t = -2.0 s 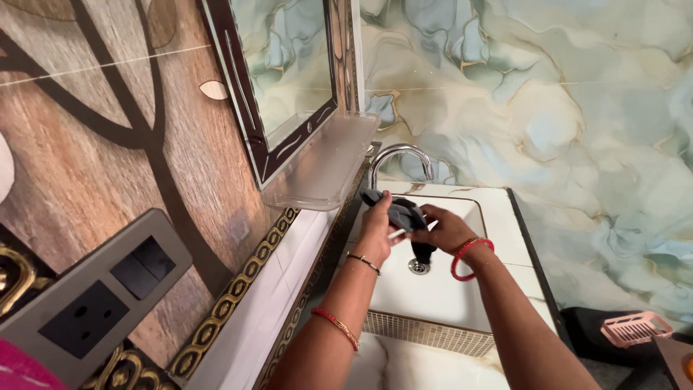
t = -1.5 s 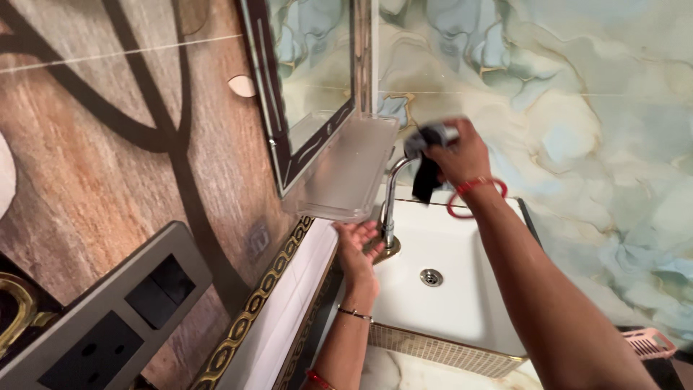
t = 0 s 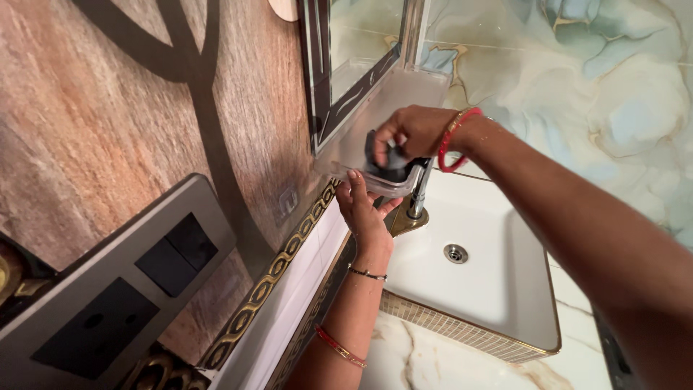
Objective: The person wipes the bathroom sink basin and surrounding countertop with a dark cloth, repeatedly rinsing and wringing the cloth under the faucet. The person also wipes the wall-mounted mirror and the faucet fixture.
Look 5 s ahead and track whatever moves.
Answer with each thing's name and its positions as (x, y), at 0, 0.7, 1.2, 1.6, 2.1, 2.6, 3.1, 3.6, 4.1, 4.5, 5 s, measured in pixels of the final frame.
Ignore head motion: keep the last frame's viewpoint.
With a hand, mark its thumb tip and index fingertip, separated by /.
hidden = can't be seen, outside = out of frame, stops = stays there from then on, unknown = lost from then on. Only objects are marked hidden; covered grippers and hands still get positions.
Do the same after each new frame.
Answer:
dark grey and black cloth: (388, 160) (379, 146) (397, 99) (403, 113) (394, 143) (385, 138) (346, 171) (398, 148) (469, 136) (462, 112) (418, 159)
left hand: (352, 174)/(357, 175) (373, 204)/(375, 196) (385, 230)/(384, 228) (379, 233)/(380, 232) (398, 199)/(403, 200) (398, 213)/(401, 215) (404, 222)/(407, 222) (401, 199)/(403, 199) (399, 203)/(390, 202) (389, 243)/(377, 228) (387, 243)/(376, 229)
right hand: (405, 162)/(379, 162) (384, 149)/(371, 131) (398, 92)/(387, 81) (408, 105)/(401, 98) (404, 138)/(396, 123) (385, 133)/(383, 123) (359, 173)/(346, 145) (414, 144)/(401, 122) (476, 141)/(492, 109) (466, 116)/(463, 94) (389, 173)/(387, 171)

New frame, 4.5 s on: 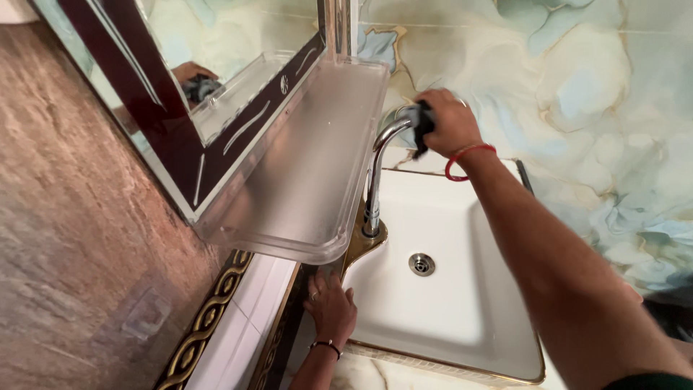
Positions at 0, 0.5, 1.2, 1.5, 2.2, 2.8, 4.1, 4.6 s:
dark grey and black cloth: (421, 126) (379, 177) (394, 212) (377, 195) (354, 256) (332, 278) outside outside
left hand: (349, 291)/(334, 273) (347, 290)/(334, 272) (349, 291)/(339, 271) (347, 290)/(337, 269) (344, 288)/(330, 268) (341, 291)/(315, 263) outside outside
right hand: (427, 130)/(420, 102) (345, 198)/(344, 194) (395, 211)/(397, 198) (376, 192)/(374, 183) (353, 270)/(352, 248) (324, 302)/(323, 283) outside outside

